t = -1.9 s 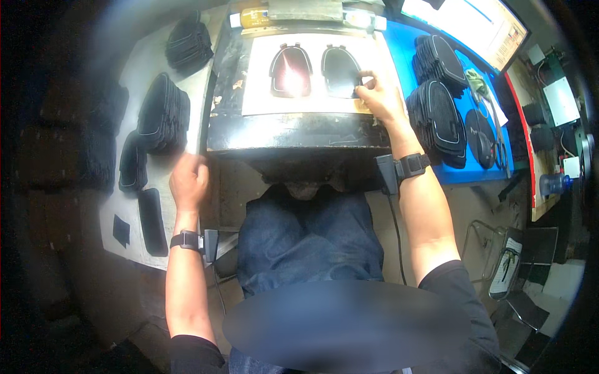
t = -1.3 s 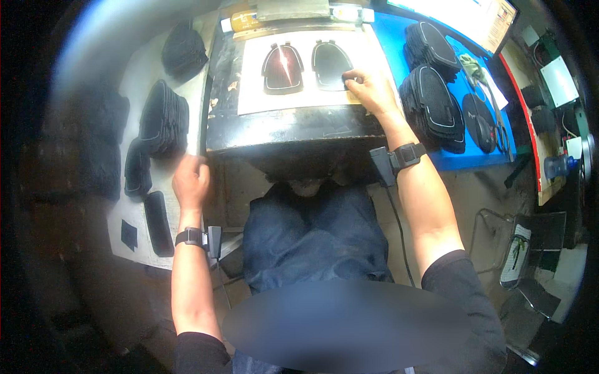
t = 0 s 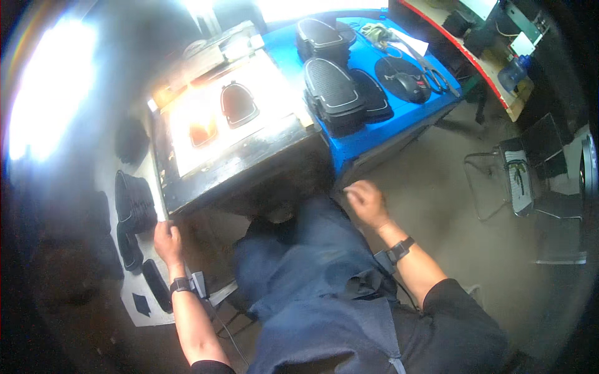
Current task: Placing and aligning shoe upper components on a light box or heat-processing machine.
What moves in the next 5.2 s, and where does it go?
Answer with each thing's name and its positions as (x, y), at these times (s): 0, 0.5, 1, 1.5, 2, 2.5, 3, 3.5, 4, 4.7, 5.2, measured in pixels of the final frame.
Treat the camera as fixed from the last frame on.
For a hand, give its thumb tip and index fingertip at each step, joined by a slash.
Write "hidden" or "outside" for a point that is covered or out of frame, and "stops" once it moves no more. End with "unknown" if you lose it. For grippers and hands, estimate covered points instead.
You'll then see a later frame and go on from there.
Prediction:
left hand: (172, 228)/(171, 225) (176, 226)/(174, 223) (176, 225)/(175, 223) (176, 222)/(175, 221) (128, 236)/(115, 207) (128, 229)/(124, 204) (151, 233)/(153, 230) (166, 233)/(167, 231) stops
right hand: (351, 196)/(349, 191) (377, 83)/(382, 73) (377, 86)/(382, 75) (380, 83)/(382, 72) (379, 84)/(382, 75) stops

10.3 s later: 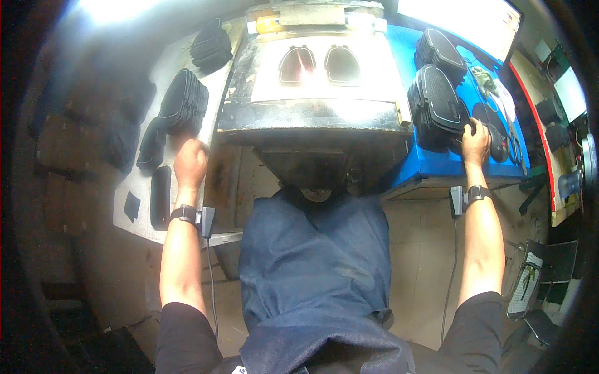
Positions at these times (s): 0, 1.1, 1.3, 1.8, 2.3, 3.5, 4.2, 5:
black perforated shoe upper piece: (298, 65) (298, 65) (298, 65) (298, 65) (298, 65) (295, 67) (296, 67) (212, 71)
left hand: (197, 149)/(202, 149) (197, 150)/(202, 150) (197, 150)/(202, 150) (199, 150)/(202, 148) (199, 150)/(202, 149) (278, 71)/(271, 73) (271, 73)/(269, 75) (196, 75)/(190, 69)

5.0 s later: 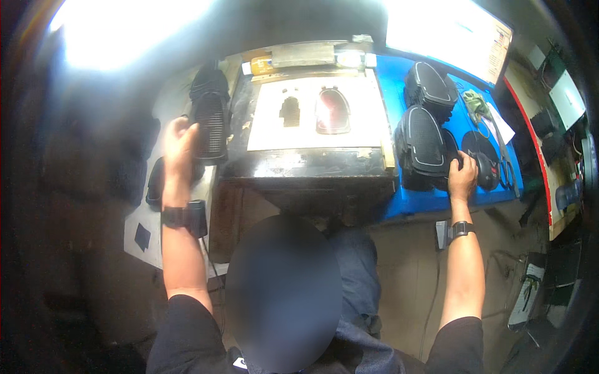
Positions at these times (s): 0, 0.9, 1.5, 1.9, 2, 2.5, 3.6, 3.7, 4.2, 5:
black perforated shoe upper piece: (211, 126) (181, 129) (163, 126) (169, 171) (178, 180) (195, 208) (141, 154) (155, 125) (130, 138) (130, 138)
left hand: (196, 126)/(191, 117) (185, 130)/(168, 122) (170, 129)/(151, 121) (143, 169)/(169, 139) (157, 174)/(179, 146) (200, 213)/(204, 174) (151, 161)/(149, 146) (170, 130)/(148, 117) (173, 134)/(153, 130) (144, 180)/(131, 170)

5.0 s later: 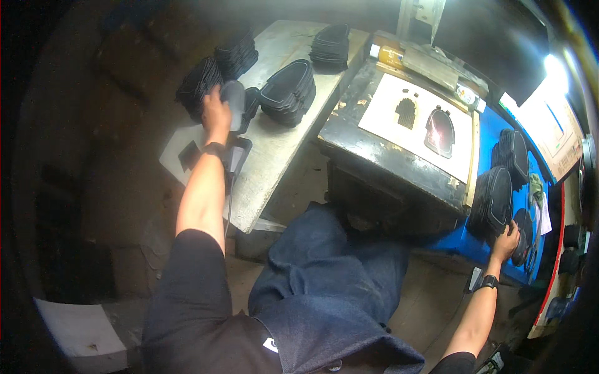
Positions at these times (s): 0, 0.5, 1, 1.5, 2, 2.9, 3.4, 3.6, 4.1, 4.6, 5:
black shoe upper piece with white outline: (233, 105) (410, 120) (422, 113) (419, 110) (416, 109) (417, 112) (422, 114) (414, 113) stops
left hand: (227, 101)/(218, 84) (342, 106)/(344, 87) (396, 106)/(400, 96) (395, 106)/(400, 98) (395, 105)/(401, 98) (399, 105)/(405, 98) (407, 103)/(408, 103) (400, 106)/(404, 102) (396, 120)/(401, 100) (390, 118)/(397, 100) (389, 117)/(398, 101)

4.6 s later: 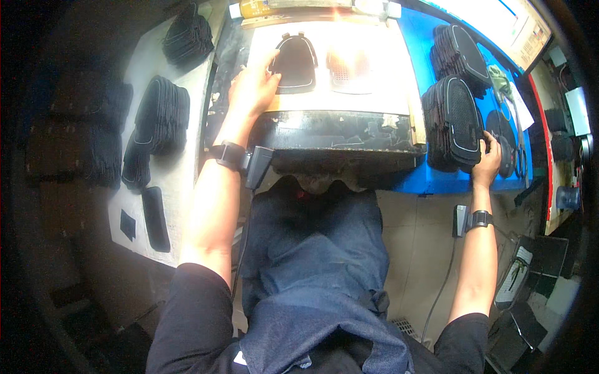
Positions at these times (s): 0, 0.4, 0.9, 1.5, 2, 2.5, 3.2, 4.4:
left hand: (276, 77)/(275, 52) (274, 76)/(277, 53) (273, 76)/(277, 53) (271, 76)/(277, 53) (273, 74)/(278, 55) (274, 85)/(285, 67) (260, 171)/(262, 152) (219, 163)/(214, 163)
right hand: (482, 140)/(486, 132) (482, 140)/(486, 132) (482, 140)/(486, 132) (482, 140)/(486, 132) (482, 140)/(486, 132) (479, 138)/(484, 131) (479, 131)/(483, 123) (488, 125)/(489, 118)

